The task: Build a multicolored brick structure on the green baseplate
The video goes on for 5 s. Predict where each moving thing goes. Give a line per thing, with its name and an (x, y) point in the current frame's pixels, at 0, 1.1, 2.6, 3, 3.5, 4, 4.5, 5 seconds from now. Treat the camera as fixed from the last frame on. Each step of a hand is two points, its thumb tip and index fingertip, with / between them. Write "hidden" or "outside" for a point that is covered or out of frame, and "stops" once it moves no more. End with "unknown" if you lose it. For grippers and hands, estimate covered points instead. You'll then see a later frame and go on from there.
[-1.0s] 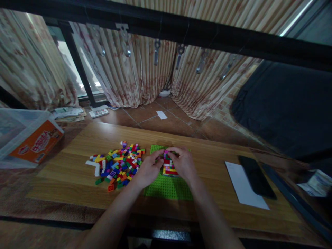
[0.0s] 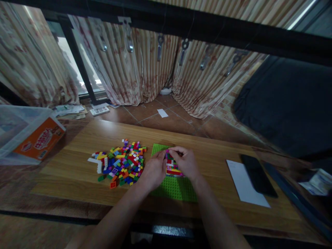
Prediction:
long narrow yellow brick: hidden hidden hidden hidden hidden (157, 158) (155, 164) (148, 166)
left hand: (165, 159)/(168, 152) (165, 159)/(169, 152) (114, 157)/(120, 154) (115, 160)/(119, 157) (123, 153)/(125, 153) (160, 163)/(160, 160) (160, 169)/(156, 157) (147, 164)/(147, 155)
right hand: (170, 151)/(166, 152) (168, 150)/(167, 151) (180, 149)/(178, 152) (179, 150)/(176, 154) (180, 148)/(177, 151) (160, 158)/(158, 158) (157, 163)/(157, 170) (152, 162)/(152, 168)

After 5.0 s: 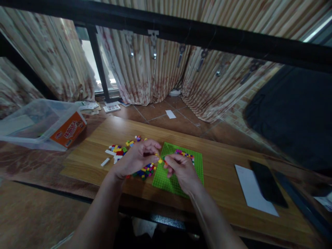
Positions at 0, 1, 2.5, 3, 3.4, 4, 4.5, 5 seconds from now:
long narrow yellow brick: (161, 160) (165, 146) hidden (188, 153) (188, 151) (185, 153) (182, 154) (182, 156)
left hand: (161, 159)/(160, 151) (166, 149)/(165, 148) (175, 161)/(177, 147) stops
right hand: (164, 157)/(163, 164) (168, 150)/(164, 146) (183, 155)/(187, 151) (184, 153)/(187, 150) (191, 153)/(190, 151) (182, 155)/(181, 156) (186, 151)/(183, 150) (183, 152)/(180, 153)

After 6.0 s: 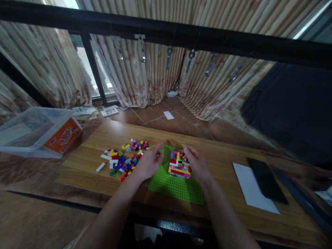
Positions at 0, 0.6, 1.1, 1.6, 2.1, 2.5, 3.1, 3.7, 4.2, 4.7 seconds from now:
left hand: (162, 155)/(165, 144) (140, 157)/(148, 155) (138, 157)/(146, 156) (142, 159)/(151, 158) (145, 162)/(154, 162) (155, 155)/(155, 156) (174, 155)/(178, 155) (177, 155)/(178, 150) (173, 155)/(177, 149) (174, 155)/(175, 145)
right hand: (184, 148)/(180, 148) (193, 151)/(191, 150) (190, 152)/(189, 151) (188, 153)/(187, 152) (188, 152)/(187, 153) (188, 152)/(186, 152) (188, 152)/(185, 152) (187, 153)/(183, 152) (187, 152)/(183, 152) (182, 153)/(178, 154)

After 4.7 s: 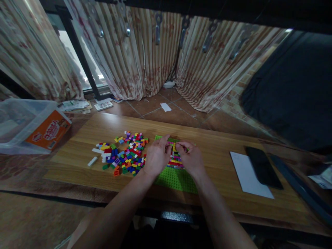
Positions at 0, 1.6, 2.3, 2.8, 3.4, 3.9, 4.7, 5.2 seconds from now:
small lime green brick: hidden hidden hidden (156, 140) (169, 145) (141, 131) (162, 140) (171, 145)
small orange brick: hidden hidden hidden (158, 141) (171, 147) hidden hidden hidden
left hand: (169, 147)/(171, 136) (132, 140)/(137, 141) (145, 145)/(147, 144) (158, 142)/(157, 139) (172, 149)/(170, 146) (144, 133)/(143, 129) (162, 143)/(162, 141) (169, 148)/(174, 148)
right hand: (177, 144)/(174, 146) (182, 142)/(180, 142) (183, 145)/(181, 145) (174, 145)/(171, 144) (171, 147)/(170, 148) (150, 162)/(145, 164) (185, 144)/(181, 143) (188, 143)/(183, 142)

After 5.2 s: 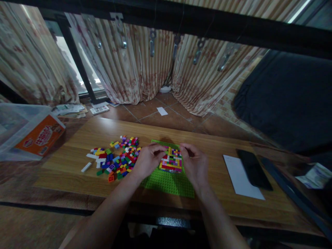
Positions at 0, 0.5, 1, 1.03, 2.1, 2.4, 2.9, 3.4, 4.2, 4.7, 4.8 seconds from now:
square yellow brick: (100, 151) (100, 151) (100, 151) (100, 151) hidden hidden (141, 141) (154, 146) (163, 152) (175, 149) (172, 150)
square red brick: (102, 156) (102, 156) (102, 156) (102, 156) hidden hidden (144, 145) (151, 149) (162, 156) hidden hidden
left hand: (164, 152)/(169, 153) (164, 153)/(167, 149) (163, 153)/(166, 144) (163, 153)/(166, 144) (97, 158)/(103, 154) (98, 154)/(100, 154) (144, 145)/(144, 140) (159, 151)/(160, 146) (168, 157)/(165, 155) (160, 153)/(160, 150) (162, 155)/(163, 151)
right hand: (182, 148)/(178, 147) (173, 149)/(172, 147) (170, 149)/(170, 146) (170, 149)/(170, 146) (175, 149)/(175, 148) (177, 148)/(176, 147) (170, 147)/(169, 147) (171, 150)/(169, 148) (161, 162)/(159, 147) (175, 153)/(174, 146) (173, 155)/(171, 148)

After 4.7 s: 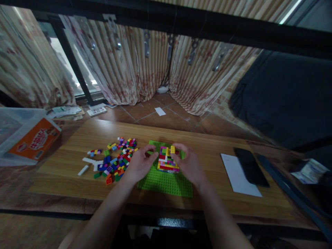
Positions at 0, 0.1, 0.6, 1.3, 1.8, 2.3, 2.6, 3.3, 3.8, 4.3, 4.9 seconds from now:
square red brick: hidden hidden hidden (143, 157) (144, 155) (145, 156) (148, 149) (161, 153) (164, 155) (171, 151) (174, 151)
left hand: (158, 153)/(158, 150) (160, 155)/(161, 151) (159, 157)/(160, 150) (141, 159)/(147, 160) (142, 157)/(146, 158) (143, 158)/(147, 159) (148, 153)/(153, 152) (162, 152)/(163, 148) (165, 154)/(166, 151) (161, 153)/(163, 150) (161, 154)/(164, 153)
right hand: (173, 154)/(172, 146) (171, 155)/(169, 148) (169, 156)/(169, 148) (173, 156)/(173, 150) (171, 157)/(173, 151) (171, 157)/(173, 152) (170, 158)/(173, 151) (165, 158)/(165, 147) (162, 159)/(160, 152) (172, 154)/(171, 150) (170, 154)/(169, 149)

